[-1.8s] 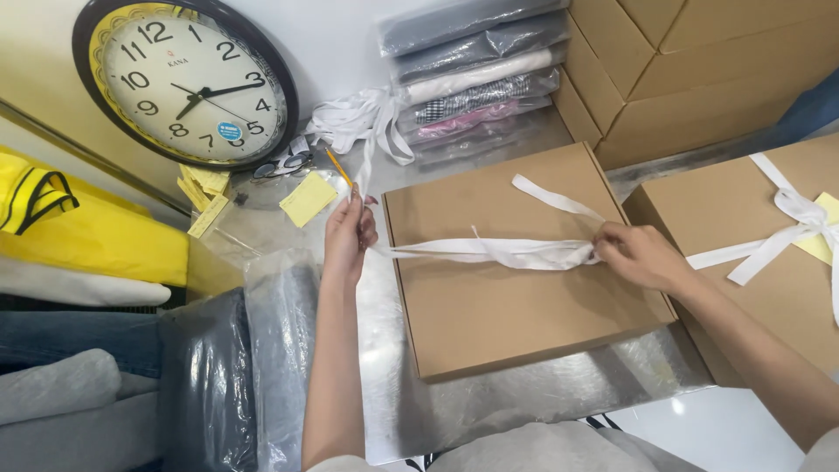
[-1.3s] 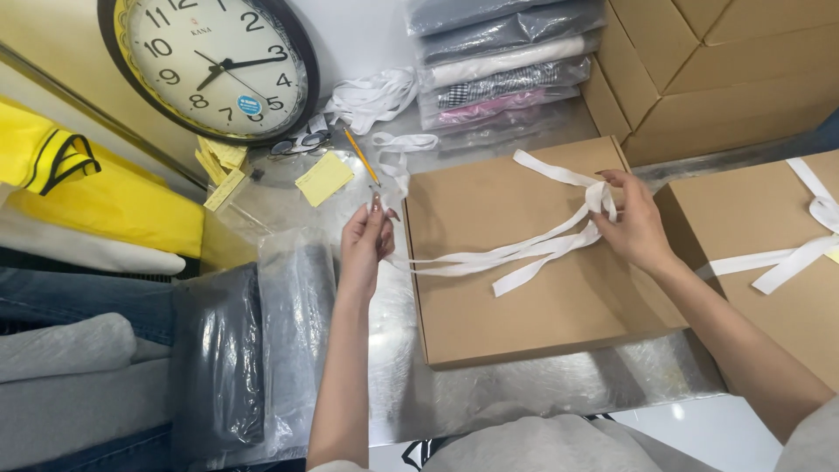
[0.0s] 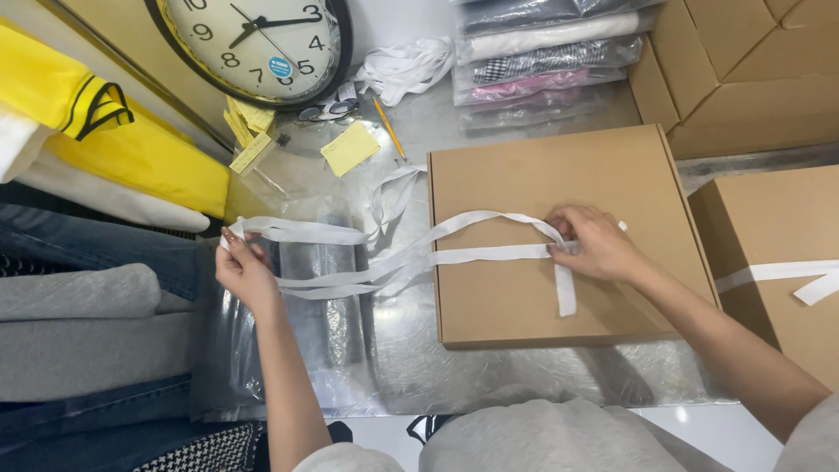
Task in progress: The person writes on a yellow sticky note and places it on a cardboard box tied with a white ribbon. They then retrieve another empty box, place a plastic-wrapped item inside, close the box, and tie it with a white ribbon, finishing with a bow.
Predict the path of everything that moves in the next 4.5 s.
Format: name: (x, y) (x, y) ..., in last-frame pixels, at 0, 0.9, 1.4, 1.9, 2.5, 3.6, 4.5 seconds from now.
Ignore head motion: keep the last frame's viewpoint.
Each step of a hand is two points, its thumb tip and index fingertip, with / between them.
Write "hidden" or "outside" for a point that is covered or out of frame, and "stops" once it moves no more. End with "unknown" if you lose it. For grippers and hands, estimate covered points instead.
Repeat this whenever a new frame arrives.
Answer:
long white ribbon: (341, 282) (389, 264) (388, 264) (367, 274) (361, 279) (348, 284) (357, 289)
left hand: (226, 232)/(251, 235) (398, 197)/(389, 185) (571, 248)/(572, 248) (505, 238)/(503, 237) (542, 227)/(546, 245) (529, 174)/(531, 175) (456, 168)/(462, 164)
right hand: (553, 256)/(550, 221) (602, 275)/(605, 262) (603, 266)/(604, 259) (578, 237)/(573, 229) (556, 217)/(553, 212) (511, 229)/(526, 199) (498, 234)/(514, 271)

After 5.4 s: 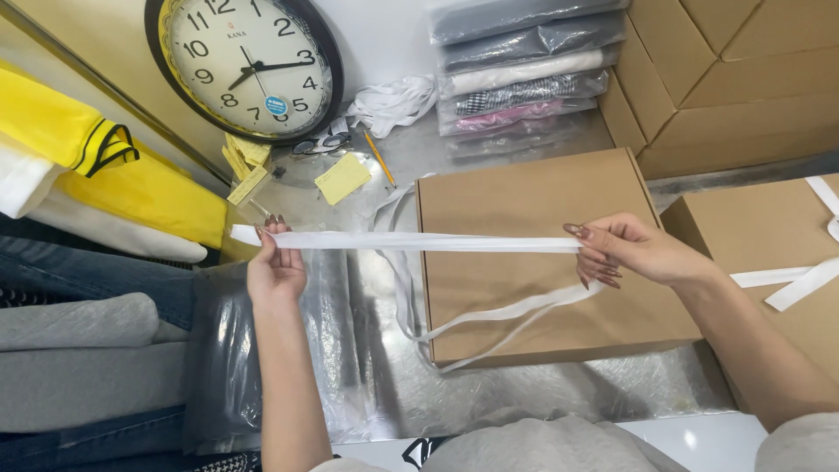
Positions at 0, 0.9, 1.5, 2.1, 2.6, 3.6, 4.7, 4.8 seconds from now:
long white ribbon: (426, 243) (520, 308) (492, 238) (433, 232) (436, 260) (474, 241) (414, 248) (415, 252)
left hand: (271, 234)/(270, 226) (509, 234)/(524, 226) (461, 230)/(457, 262) (327, 237)/(330, 268) (324, 272)/(326, 282) (441, 229)/(438, 250) (236, 286)/(243, 309) (230, 295)/(233, 322)
right hand: (578, 232)/(610, 262) (531, 219)/(558, 250) (527, 216)/(561, 243) (546, 196)/(583, 222) (538, 201)/(573, 226) (506, 225)/(540, 246) (612, 185)/(630, 192) (635, 173)/(665, 197)

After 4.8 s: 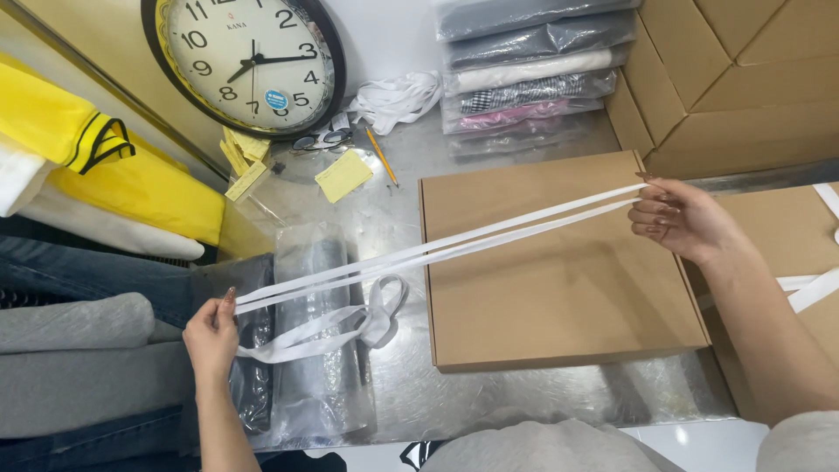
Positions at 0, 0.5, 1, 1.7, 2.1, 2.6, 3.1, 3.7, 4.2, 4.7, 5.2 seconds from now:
long white ribbon: (419, 254) (420, 279) (392, 282) (427, 236) (418, 200) (433, 197) (541, 189) (575, 193) (591, 221) (572, 234) (523, 245)
left hand: (229, 294)/(232, 322) (336, 245)/(330, 229) (530, 264)/(523, 237) (392, 244)/(386, 246) (353, 228)/(357, 233) (398, 215)/(404, 221) (510, 202)/(517, 210) (561, 203)/(565, 209) (571, 233)/(572, 229) (555, 244)/(552, 241) (490, 253)/(491, 251)
right hand: (646, 179)/(677, 204) (582, 209)/(605, 235) (518, 245)/(528, 286) (600, 190)/(610, 229) (557, 234)/(548, 199) (533, 249)/(532, 245) outside (728, 191)/(726, 186) (589, 238)/(572, 215) (594, 223)/(590, 235) (558, 241)/(553, 249)

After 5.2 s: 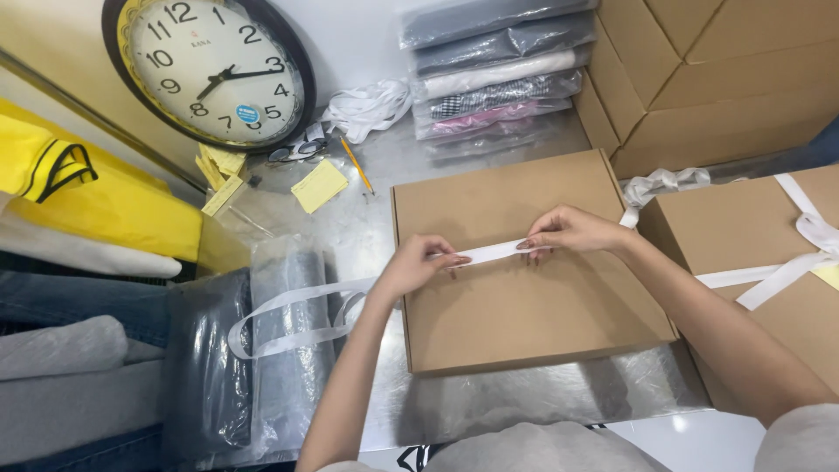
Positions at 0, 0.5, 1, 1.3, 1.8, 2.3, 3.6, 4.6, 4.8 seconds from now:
long white ribbon: (492, 252) (467, 254) (458, 247) (460, 248) (494, 249) (472, 253) (450, 261) (486, 254) (488, 256)
left hand: (459, 262)/(460, 260) (382, 341)/(371, 284) (282, 241)/(246, 235) (368, 256)/(346, 226) (472, 249)/(463, 255) (404, 249)/(397, 262) (377, 272)/(364, 285) (367, 267)/(357, 291) (364, 271)/(362, 291)
right hand: (527, 246)/(522, 254) (525, 241)/(523, 247) (525, 242)/(522, 247) (526, 243)/(525, 248) (526, 243)/(523, 249) (525, 243)/(523, 250) (502, 244)/(502, 254) (602, 224)/(617, 244) (611, 234)/(611, 244)

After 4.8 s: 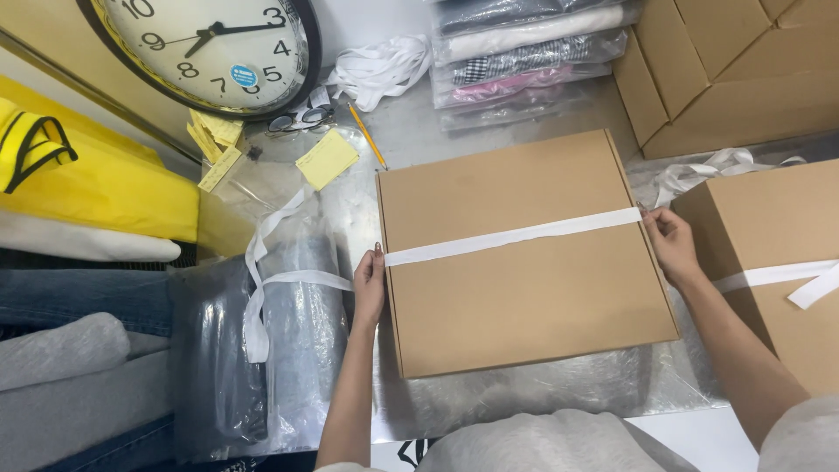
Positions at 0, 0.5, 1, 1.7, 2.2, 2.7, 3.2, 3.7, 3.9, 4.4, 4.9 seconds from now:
long white ribbon: (514, 236) (511, 240) (513, 239) (514, 232) (506, 194) (491, 146) (498, 179) (287, 240) (301, 257) stops
flat brown cardboard box: (519, 252) (516, 254) (518, 255) (519, 249) (504, 186) (493, 121) (505, 128) (561, 261) (562, 290) (548, 296) (515, 271)
left hand: (379, 250)/(376, 271) (376, 253)/(381, 266) (380, 258)/(390, 270) (383, 254)/(393, 254) (351, 202)/(355, 190) (335, 137)/(341, 123) (345, 169)/(348, 147) (370, 254)/(372, 224) (363, 289)/(371, 295) (366, 315)/(369, 322) (368, 303)/(364, 313)
right hand: (643, 212)/(643, 223) (641, 217)/(641, 228) (642, 220)/(635, 228) (648, 193)/(638, 203) (686, 200)/(676, 205) (707, 217)/(697, 216) (728, 241)/(719, 235) (759, 236)/(754, 227) (750, 259)/(745, 248) (674, 280)/(687, 272) (651, 263)/(653, 267)

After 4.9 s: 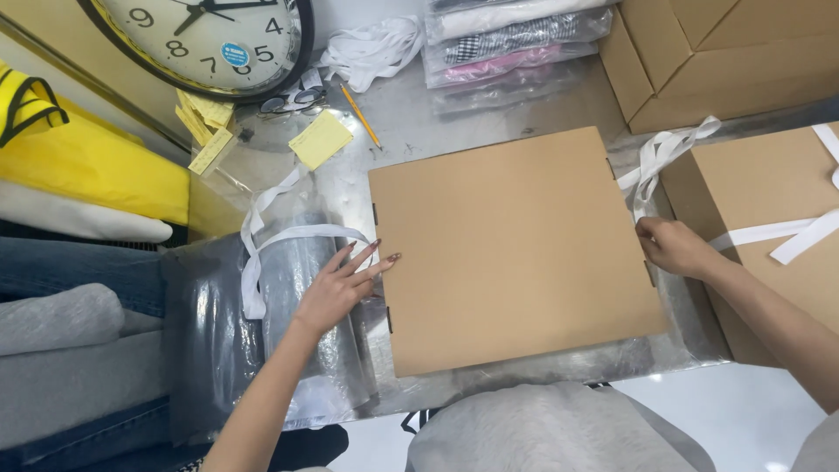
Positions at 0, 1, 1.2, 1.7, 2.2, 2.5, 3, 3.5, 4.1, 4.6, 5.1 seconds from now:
long white ribbon: (302, 231) (302, 231) (302, 231) (321, 226) (322, 224) (326, 223) (333, 226) (336, 240) (411, 207) (451, 236) (508, 198)
left hand: (363, 283)/(360, 293) (310, 273)/(339, 239) (338, 284)/(336, 286) (374, 280)/(364, 305) (359, 277)/(360, 282) (365, 266)/(356, 267) (358, 249)/(361, 276) (352, 239)/(364, 254) (433, 236)/(420, 231) (479, 244)/(479, 237) (491, 224)/(483, 222)
right hand: (640, 239)/(641, 243) (696, 166)/(723, 124) (691, 187)/(692, 194) (627, 221)/(644, 258) (626, 215)/(636, 240) (638, 208)/(620, 218) (649, 200)/(621, 207) (659, 179)/(628, 177) (625, 154)/(600, 179) (525, 163)/(513, 180) (404, 179)/(415, 201)

